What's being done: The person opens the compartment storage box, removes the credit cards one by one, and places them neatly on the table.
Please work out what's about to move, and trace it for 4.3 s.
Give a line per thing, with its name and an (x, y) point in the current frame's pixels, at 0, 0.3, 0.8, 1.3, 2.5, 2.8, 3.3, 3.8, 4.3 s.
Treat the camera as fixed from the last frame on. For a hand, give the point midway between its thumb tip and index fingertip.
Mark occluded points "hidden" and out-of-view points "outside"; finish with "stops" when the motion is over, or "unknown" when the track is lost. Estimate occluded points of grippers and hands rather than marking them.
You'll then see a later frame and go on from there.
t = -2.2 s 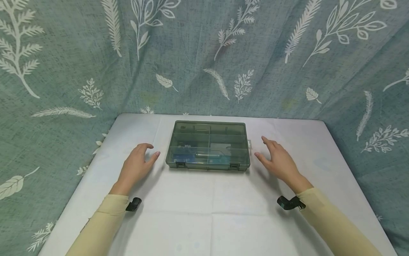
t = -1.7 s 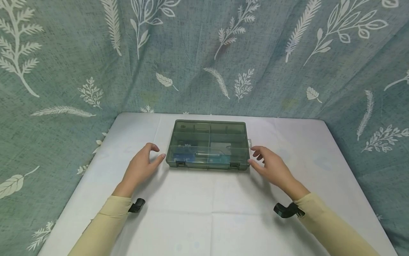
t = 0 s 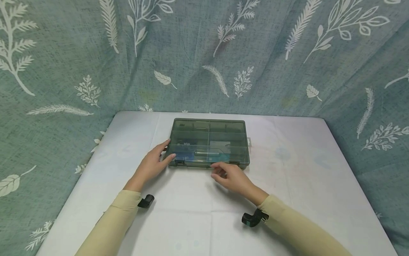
right hand: (203, 171) (198, 171) (189, 170) (181, 170) (171, 165) stops

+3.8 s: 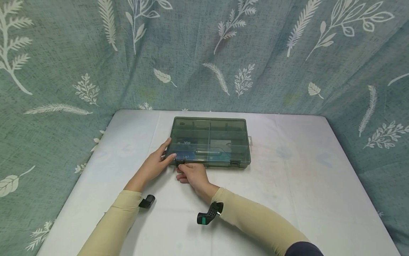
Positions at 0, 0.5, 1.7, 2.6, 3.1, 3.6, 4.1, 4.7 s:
right hand: (171, 166) (172, 166) (187, 168) (206, 169) (217, 168) (224, 164) (224, 164) (224, 168)

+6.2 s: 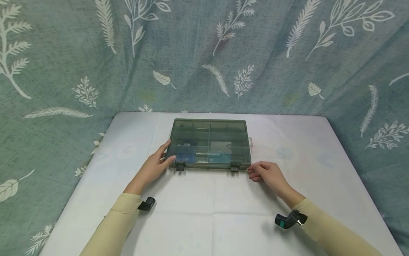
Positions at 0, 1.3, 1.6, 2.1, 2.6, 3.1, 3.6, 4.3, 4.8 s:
translucent green compartment storage box: (209, 144) (209, 144) (209, 144) (208, 145) (209, 145) (209, 146) (208, 149) (208, 157) (208, 163)
left hand: (166, 148) (164, 154) (164, 154) (163, 155) (163, 154) (161, 152) (159, 151) (155, 148) (153, 146)
right hand: (242, 166) (239, 156) (239, 156) (239, 159) (239, 159) (241, 157) (244, 155) (249, 153) (252, 148)

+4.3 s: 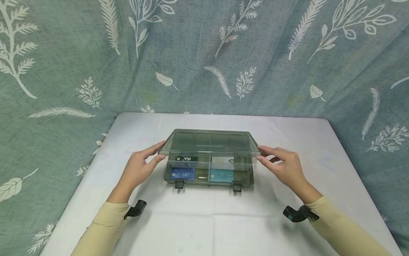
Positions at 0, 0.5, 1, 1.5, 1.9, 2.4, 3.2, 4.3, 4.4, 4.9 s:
translucent green compartment storage box: (210, 158) (210, 164) (210, 167) (211, 166) (210, 165) (211, 162) (211, 159) stops
left hand: (157, 148) (156, 146) (154, 141) (154, 132) (154, 127) (155, 121) (158, 109) (160, 109) (161, 111) (161, 115)
right hand: (251, 154) (254, 150) (254, 148) (254, 136) (253, 131) (254, 124) (251, 111) (249, 113) (249, 114) (246, 120)

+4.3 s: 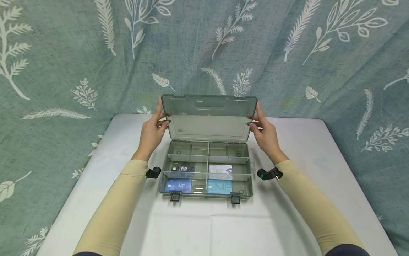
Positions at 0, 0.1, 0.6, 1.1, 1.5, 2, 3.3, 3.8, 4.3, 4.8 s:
left hand: (157, 111) (158, 112) (158, 116) (158, 121) (160, 127) (161, 135) (161, 139) (161, 140) (162, 141) (161, 144)
right hand: (246, 114) (245, 115) (242, 121) (241, 127) (239, 132) (237, 136) (236, 143) stops

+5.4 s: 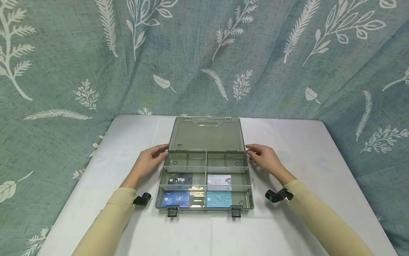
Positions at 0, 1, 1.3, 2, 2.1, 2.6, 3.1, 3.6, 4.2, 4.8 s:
left hand: (161, 148) (158, 157) (158, 160) (162, 172) stops
right hand: (239, 149) (240, 153) (237, 158) (233, 167) (233, 168) (230, 171) (230, 171) (229, 171) (225, 172) (224, 171)

